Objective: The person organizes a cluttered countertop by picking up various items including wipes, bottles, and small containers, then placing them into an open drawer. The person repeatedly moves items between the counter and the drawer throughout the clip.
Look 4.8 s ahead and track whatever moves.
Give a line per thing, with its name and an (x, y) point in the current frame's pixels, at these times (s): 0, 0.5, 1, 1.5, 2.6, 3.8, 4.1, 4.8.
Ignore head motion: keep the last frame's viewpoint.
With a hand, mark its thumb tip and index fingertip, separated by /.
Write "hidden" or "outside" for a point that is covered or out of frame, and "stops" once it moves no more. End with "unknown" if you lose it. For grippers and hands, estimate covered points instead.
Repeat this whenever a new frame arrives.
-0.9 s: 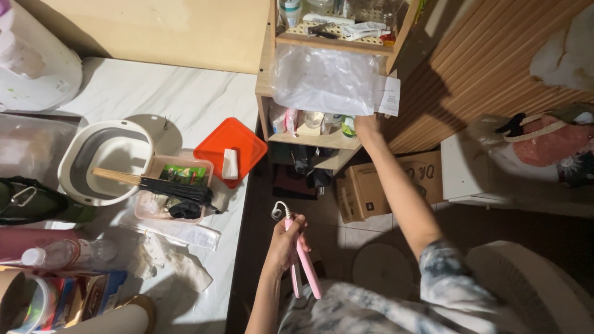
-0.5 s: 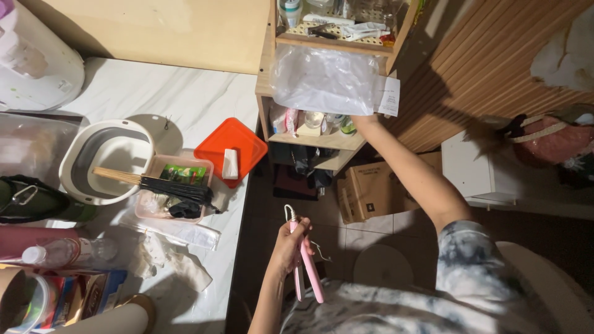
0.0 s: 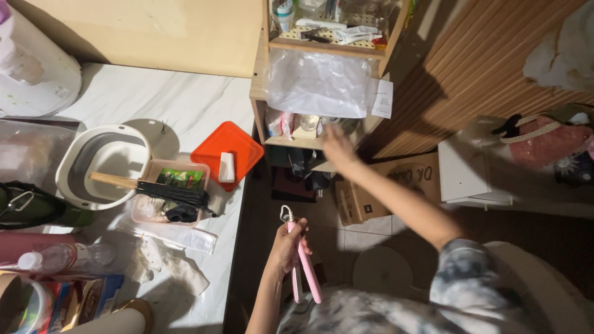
pink hair straightener with white cord: (300, 259) (297, 260) (308, 260) (270, 236) (314, 247) (298, 242) (307, 258) (292, 242)
left hand: (304, 219)/(305, 230) (301, 222)/(302, 232) (309, 218)/(316, 226) (279, 197)/(286, 204) (326, 199)/(331, 218) (315, 201)/(320, 214) (314, 211)/(318, 222) (315, 209)/(318, 213)
right hand: (326, 140)/(332, 131) (321, 144)/(319, 124) (316, 177)/(301, 174) (329, 245)/(334, 239) (332, 214)/(333, 212) (325, 252)/(328, 252) (322, 218)/(321, 207) (322, 205)/(321, 213)

